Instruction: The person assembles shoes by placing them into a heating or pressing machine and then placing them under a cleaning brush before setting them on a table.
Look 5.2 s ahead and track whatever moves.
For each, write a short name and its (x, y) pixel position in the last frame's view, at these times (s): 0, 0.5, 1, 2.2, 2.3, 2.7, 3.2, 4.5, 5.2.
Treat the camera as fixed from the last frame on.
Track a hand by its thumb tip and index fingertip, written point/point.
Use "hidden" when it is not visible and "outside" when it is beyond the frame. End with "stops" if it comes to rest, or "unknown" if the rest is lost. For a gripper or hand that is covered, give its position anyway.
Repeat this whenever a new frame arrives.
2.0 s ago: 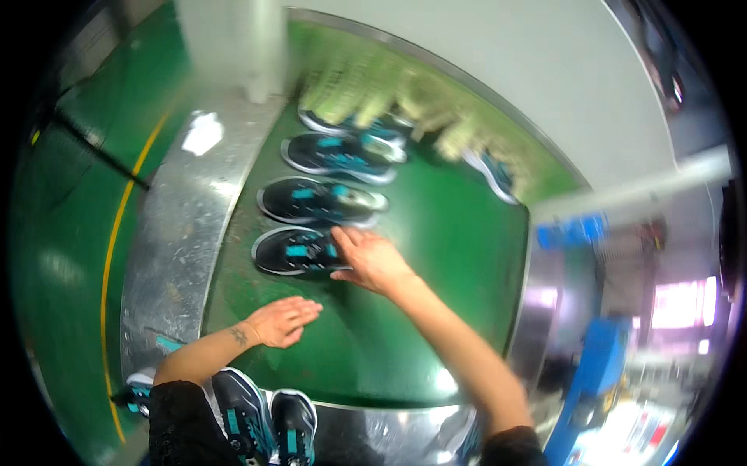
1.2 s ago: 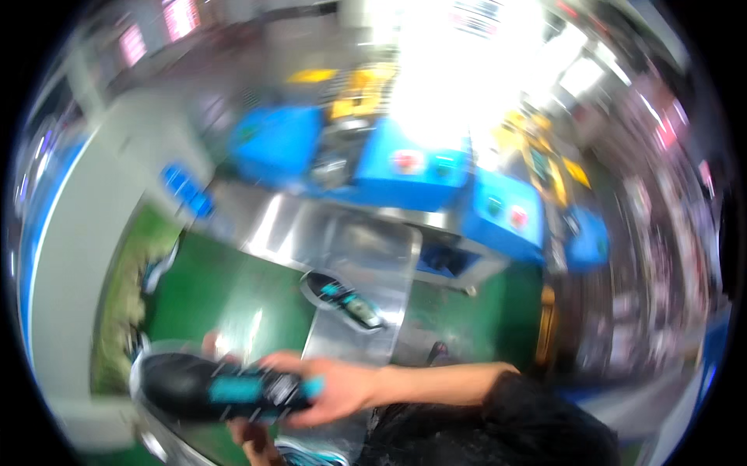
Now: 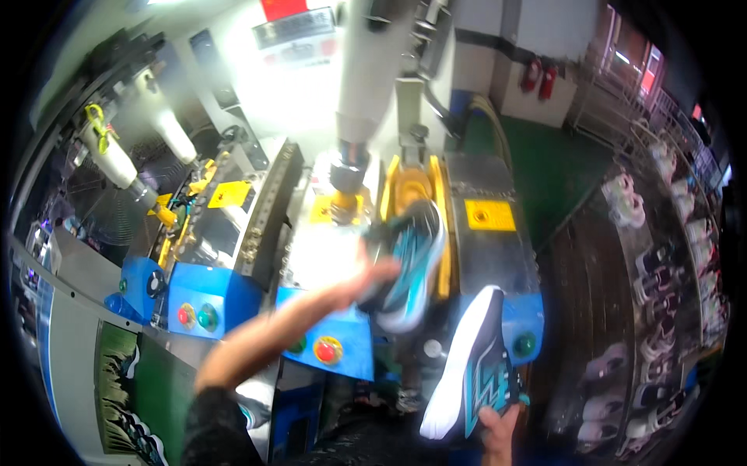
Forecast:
black and teal sneaker: (473, 367) (402, 219) (401, 223) hidden hidden (357, 224) stops
black and teal sneaker: (406, 266) (244, 407) (261, 395) (178, 461) (167, 456) (195, 426) (161, 419) (161, 419) (181, 423)
black and teal sneaker: hidden hidden hidden (184, 238) (184, 238) (184, 238) (184, 238) (179, 433) (147, 459)
left hand: (396, 287)/(391, 257) (254, 434)/(253, 417) (254, 418)/(260, 413) (180, 449)/(190, 443) (170, 440)/(181, 437) (229, 424)/(226, 422) (184, 389)/(171, 382) (199, 455)/(187, 438) (153, 459)/(160, 453)
right hand: (483, 412)/(503, 371) (404, 227)/(426, 210) (400, 229)/(424, 208) (233, 452)/outside (220, 448)/(225, 459) (243, 446)/(248, 437) (293, 420)/(295, 409) (235, 427)/(237, 440) (228, 428)/(231, 405)

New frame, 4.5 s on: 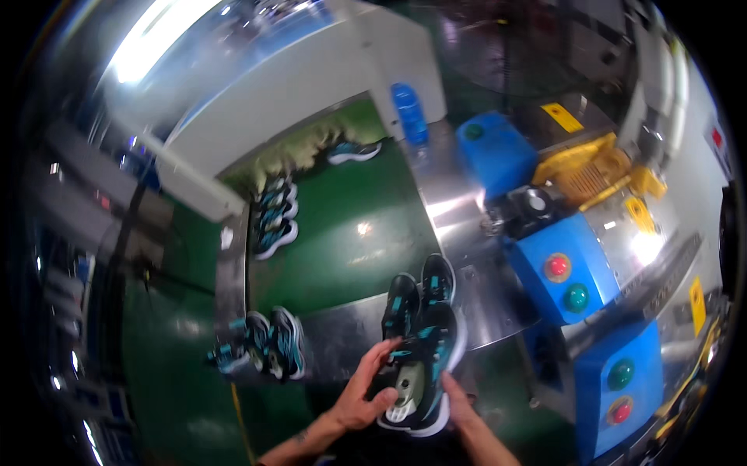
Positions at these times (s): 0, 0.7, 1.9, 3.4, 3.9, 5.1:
black and teal sneaker: (684, 379) (684, 379) (684, 379) (684, 379) (684, 379) (655, 417)
black and teal sneaker: (400, 308) (373, 292) hidden hidden hidden hidden
black and teal sneaker: (420, 370) (289, 301) hidden hidden hidden hidden
black and teal sneaker: (275, 239) (275, 239) hidden (323, 250) (264, 254) outside
left hand: (395, 390)/(387, 343) (285, 284)/(303, 286) outside (279, 240)/(276, 228) (253, 255)/(312, 240) (644, 425)/(667, 378)
right hand: (441, 372)/(414, 371) (397, 326)/(427, 316) outside (321, 279)/(345, 283) (239, 309)/(288, 288) outside

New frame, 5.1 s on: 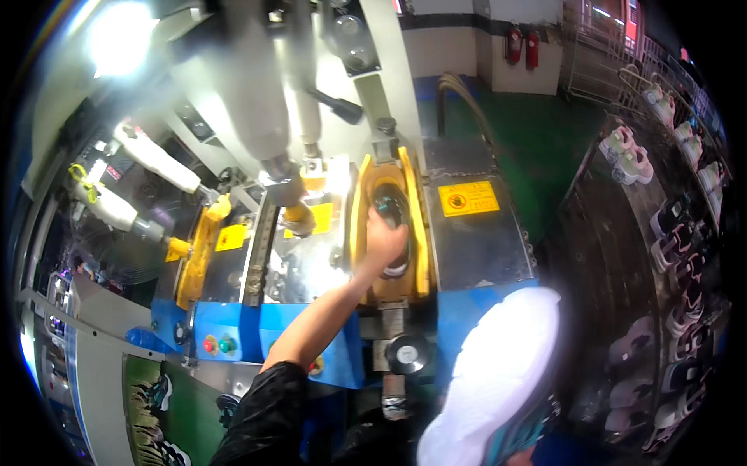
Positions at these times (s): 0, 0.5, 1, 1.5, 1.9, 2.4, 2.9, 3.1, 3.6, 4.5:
black and teal sneaker: (390, 221) (336, 298) (247, 441) (267, 420) (264, 436) outside (272, 435) (245, 433) stops
black and teal sneaker: (229, 409) (229, 409) (229, 409) (229, 409) (229, 409) (229, 409) (268, 420) (238, 439) (245, 432) (245, 432)
black and teal sneaker: (496, 384) (464, 346) (347, 217) (337, 228) outside stops
black and teal sneaker: (160, 393) (160, 393) (160, 393) (160, 393) (160, 393) (160, 393) (160, 393) (160, 393) (156, 367) (176, 447)
left hand: (405, 227)/(372, 207) (329, 319)/(327, 278) (257, 454)/(269, 446) (254, 437)/(263, 432) outside/(261, 459) outside (283, 456)/(262, 448) (236, 454)/(232, 444) (208, 440)/(200, 433) (164, 465)/(174, 438)
right hand: (509, 420)/(518, 392) (494, 381)/(508, 355) (384, 219)/(400, 210) (380, 221)/(407, 190) (284, 351)/(278, 322) outside (295, 435)/(292, 411) (251, 429)/(251, 401) (169, 342)/(170, 336) outside/(168, 449)

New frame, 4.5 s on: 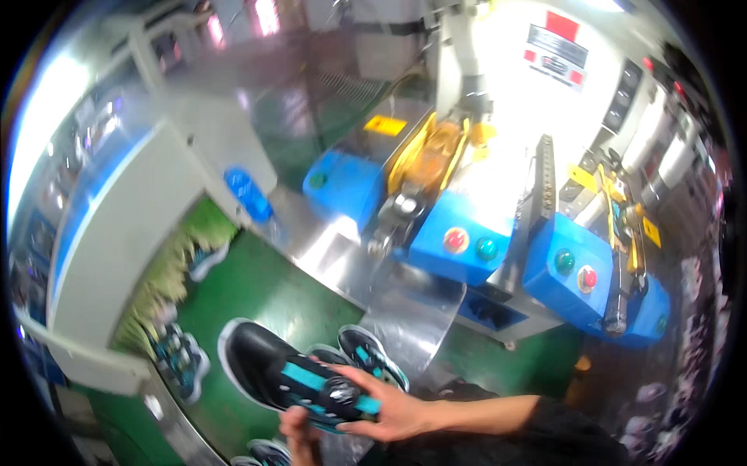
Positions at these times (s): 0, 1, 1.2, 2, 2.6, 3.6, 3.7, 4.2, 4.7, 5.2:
black and teal sneaker: (298, 379) (427, 148) (426, 154) (431, 150) (431, 150) hidden hidden hidden hidden hidden
black and teal sneaker: outside outside outside outside outside outside outside outside outside (398, 458)
left hand: (294, 405)/(307, 363) (415, 331)/(412, 318) (414, 328)/(412, 313) (443, 312)/(438, 307) outside outside outside outside outside (347, 454)/(355, 430)
right hand: (343, 431)/(331, 368) (443, 137)/(444, 145) (425, 153)/(443, 139) (479, 284)/(487, 247) (449, 421)/(442, 415) outside/(286, 464) outside/(275, 464) outside outside outside

